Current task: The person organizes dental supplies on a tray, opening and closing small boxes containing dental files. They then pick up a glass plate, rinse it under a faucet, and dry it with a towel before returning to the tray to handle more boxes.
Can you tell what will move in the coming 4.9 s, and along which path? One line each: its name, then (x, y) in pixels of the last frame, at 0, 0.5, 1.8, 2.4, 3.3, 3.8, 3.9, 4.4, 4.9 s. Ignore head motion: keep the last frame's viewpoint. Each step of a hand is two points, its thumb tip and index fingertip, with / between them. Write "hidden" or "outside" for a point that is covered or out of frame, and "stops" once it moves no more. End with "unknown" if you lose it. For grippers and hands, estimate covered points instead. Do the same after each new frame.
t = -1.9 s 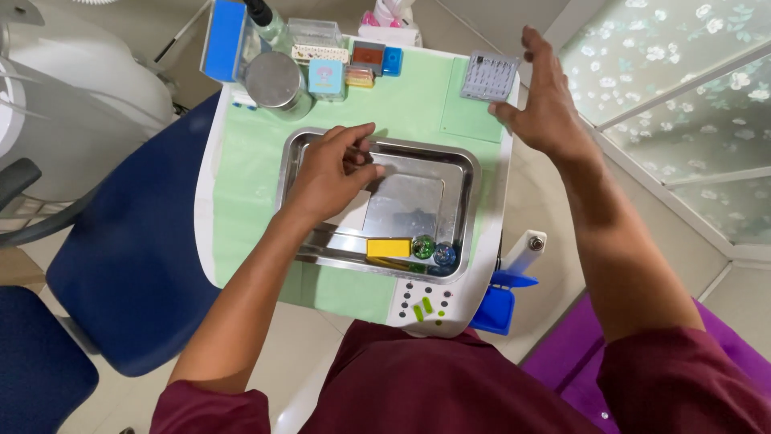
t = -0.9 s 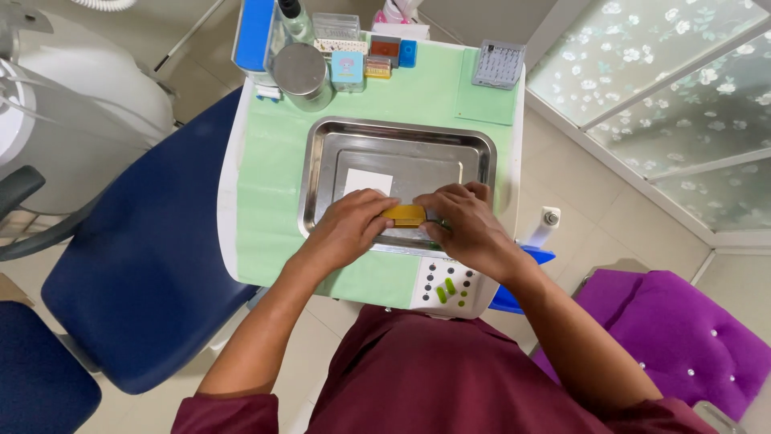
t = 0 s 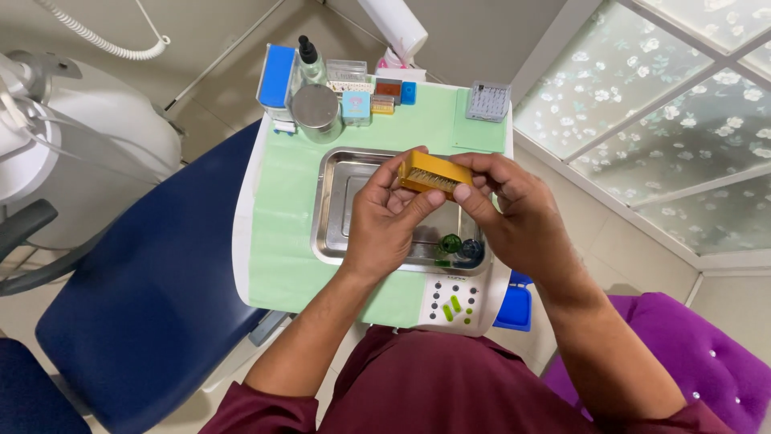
yellow metal dental bur box: (435, 175) (429, 174) (455, 204) (478, 158) (511, 121) (511, 90) (516, 92) (528, 101) (532, 103)
left hand: (438, 196)/(426, 150) (432, 196)/(418, 154) (415, 210)/(406, 151) (450, 184)/(435, 144) (487, 166)/(482, 98) (489, 140)/(477, 62) (492, 140)/(482, 59) (503, 143)/(490, 56) (505, 145)/(495, 56)
right hand: (456, 192)/(455, 163) (446, 193)/(455, 164) (475, 251)/(483, 206) (533, 169)/(522, 159) (575, 107)/(551, 90) (587, 103)/(599, 60) (546, 133)/(591, 62) (519, 149)/(547, 88) (525, 153)/(550, 81)

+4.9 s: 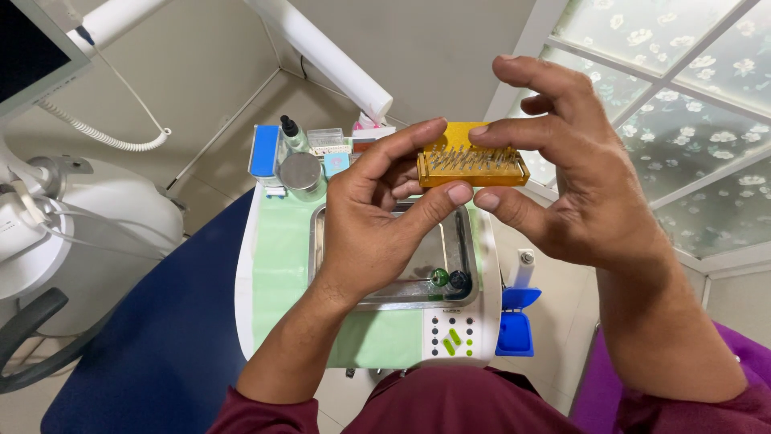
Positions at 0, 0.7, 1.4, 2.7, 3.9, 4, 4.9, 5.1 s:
yellow metal dental bur box: (472, 158) (474, 158) (486, 250) (465, 233) (466, 232) (463, 227) (466, 203) (468, 204)
left hand: (459, 193)/(439, 124) (463, 199)/(424, 103) (485, 302)/(439, 210) (452, 285)/(413, 189) (451, 278)/(416, 189) (448, 271)/(416, 186) (454, 243)/(426, 160) (452, 245)/(427, 161)
right hand: (475, 198)/(481, 141) (472, 202)/(468, 145) (486, 297)/(467, 245) (478, 284)/(508, 236) (484, 273)/(525, 226) (482, 265)/(522, 219) (482, 238)/(516, 192) (483, 242)/(519, 193)

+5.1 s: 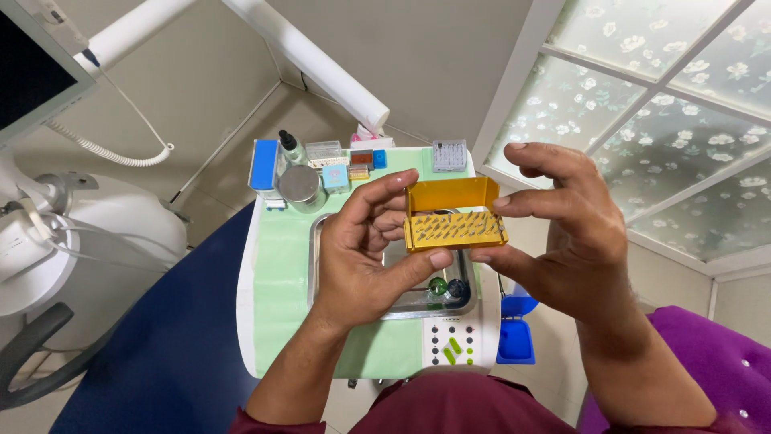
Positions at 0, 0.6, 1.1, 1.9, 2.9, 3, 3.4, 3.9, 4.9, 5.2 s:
yellow metal dental bur box: (454, 216) (452, 225) (453, 231) (421, 231) (403, 256) (405, 253) (417, 212) (437, 181) (411, 231) (401, 205)
left hand: (441, 256)/(415, 174) (440, 265)/(417, 187) (441, 270)/(419, 194) (409, 267)/(384, 198) (396, 284)/(377, 229) (398, 279)/(378, 225) (410, 239)/(392, 185) (430, 208)/(414, 168) (399, 237)/(398, 222) (390, 209)/(385, 196)
right hand: (470, 252)/(503, 205) (466, 265)/(483, 218) (463, 271)/(467, 239) (467, 269)/(476, 204) (429, 280)/(415, 229) (431, 274)/(419, 225) (443, 235)/(433, 183) (460, 207)/(464, 161) (430, 244)/(424, 228) (415, 217)/(411, 199)

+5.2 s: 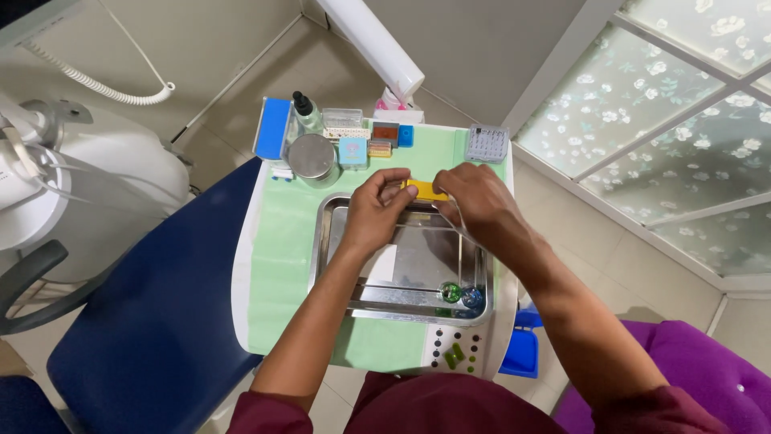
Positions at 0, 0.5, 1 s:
yellow metal dental bur box: (425, 190) (431, 146) (418, 155)
left hand: (412, 191)/(407, 175) (386, 180)/(380, 170) (362, 198)/(359, 192)
right hand: (440, 210)/(440, 190) (438, 157)/(443, 142) (428, 163)/(435, 157)

